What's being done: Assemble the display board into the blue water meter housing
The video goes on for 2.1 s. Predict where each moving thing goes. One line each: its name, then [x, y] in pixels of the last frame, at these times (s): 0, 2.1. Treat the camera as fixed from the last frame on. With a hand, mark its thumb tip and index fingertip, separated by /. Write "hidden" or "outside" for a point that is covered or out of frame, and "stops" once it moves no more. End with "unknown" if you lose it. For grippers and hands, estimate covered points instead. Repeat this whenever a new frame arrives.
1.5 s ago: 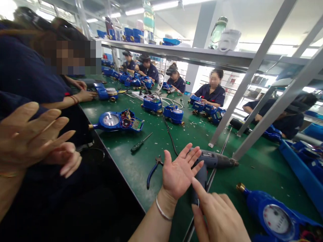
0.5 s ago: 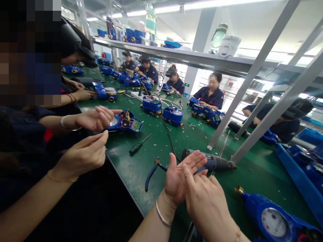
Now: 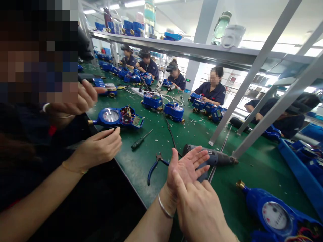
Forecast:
blue water meter housing: [275, 215] [283, 205]
left hand: [174, 148]/[201, 148] [210, 205]/[203, 193]
right hand: [185, 196]/[174, 172] [271, 206]/[274, 190]

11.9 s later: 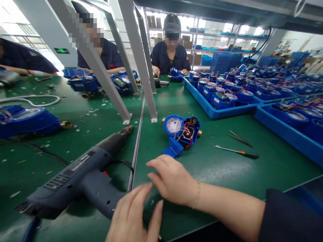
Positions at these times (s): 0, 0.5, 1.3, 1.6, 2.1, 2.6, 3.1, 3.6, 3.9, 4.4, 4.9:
display board in blue casing: [173, 149] [181, 154] [188, 151] [185, 153] [187, 157] [189, 157] [190, 156] [191, 157] [193, 156] stops
screwdriver with orange and black handle: [239, 152] [238, 150] [225, 160] [214, 157] [209, 153] [211, 159] [213, 158] [211, 155] [210, 155] [213, 162] [211, 157]
left hand: [157, 203]/[152, 185] [181, 165]/[172, 159] [194, 158]/[179, 149] [188, 162]/[178, 156] [188, 165]/[179, 159] [189, 165]/[180, 159] [190, 165]/[180, 158] [191, 165]/[181, 158] stops
right hand: [149, 175]/[147, 168] [240, 153]/[239, 152] [231, 166]/[225, 163] [223, 162]/[216, 159] [219, 157]/[211, 156] [223, 163]/[214, 160] [221, 162]/[213, 159] [221, 157]/[213, 158] [219, 157]/[213, 156] [221, 167]/[213, 163] [223, 158]/[214, 159]

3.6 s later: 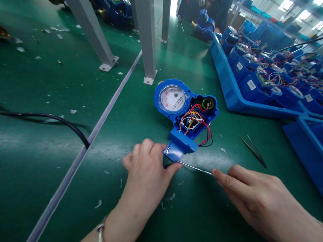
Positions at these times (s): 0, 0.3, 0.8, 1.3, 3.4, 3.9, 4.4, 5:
blue water meter housing: [185, 106] [185, 106] [185, 106] [185, 106] hidden [195, 120] stops
display board in blue casing: [180, 145] [181, 145] [183, 143] [182, 141] [177, 137] [174, 136] [179, 143] [180, 149]
screwdriver with orange and black handle: [213, 174] [213, 175] [211, 182] [213, 178] hidden hidden outside [214, 184]
right hand: [229, 186]/[214, 176] [227, 186]/[214, 174] [220, 194]/[208, 180] [231, 189]/[214, 180] unknown

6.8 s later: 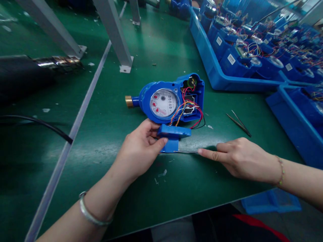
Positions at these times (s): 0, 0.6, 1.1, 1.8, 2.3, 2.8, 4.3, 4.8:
blue water meter housing: [172, 101] [172, 101] [172, 101] [173, 98] [170, 98] [172, 100] [160, 98] [160, 98]
display board in blue casing: [172, 137] [172, 140] [173, 140] [209, 132] [191, 125] [190, 126] [147, 134] [146, 136]
screwdriver with orange and black handle: [201, 153] [218, 146] [229, 134] stops
left hand: [170, 140]/[164, 131] [168, 138]/[163, 132] [172, 147]/[162, 144] [175, 92]/[167, 68] [164, 102]/[152, 71] [162, 112]/[149, 75] [120, 126]/[143, 132] [118, 123]/[144, 126]
right hand: [221, 158]/[199, 151] [231, 154]/[219, 145] [177, 169]/[172, 151] [240, 125]/[230, 116] [187, 144]/[189, 132] [181, 144]/[191, 130] [155, 159]/[169, 123] [159, 158]/[167, 127]

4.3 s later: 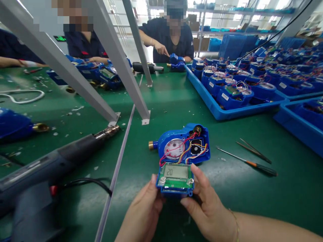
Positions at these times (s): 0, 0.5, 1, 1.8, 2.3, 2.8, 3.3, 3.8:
display board in blue casing: [176, 179] [175, 182] [174, 186] [174, 188] [175, 188] [175, 194] [177, 194] [170, 200]
left hand: [157, 177]/[171, 177] [156, 175]/[172, 172] [161, 182]/[169, 172] [159, 179]/[172, 176] [161, 177]/[173, 178] [162, 174]/[168, 183] [162, 178]/[174, 187] [160, 188]/[171, 191]
right hand: [185, 203]/[191, 170] [188, 201]/[190, 172] [193, 206]/[182, 181] [167, 166]/[167, 168] [169, 164]/[171, 171] [170, 169]/[173, 175] [177, 169]/[178, 176] [172, 172]/[161, 174]

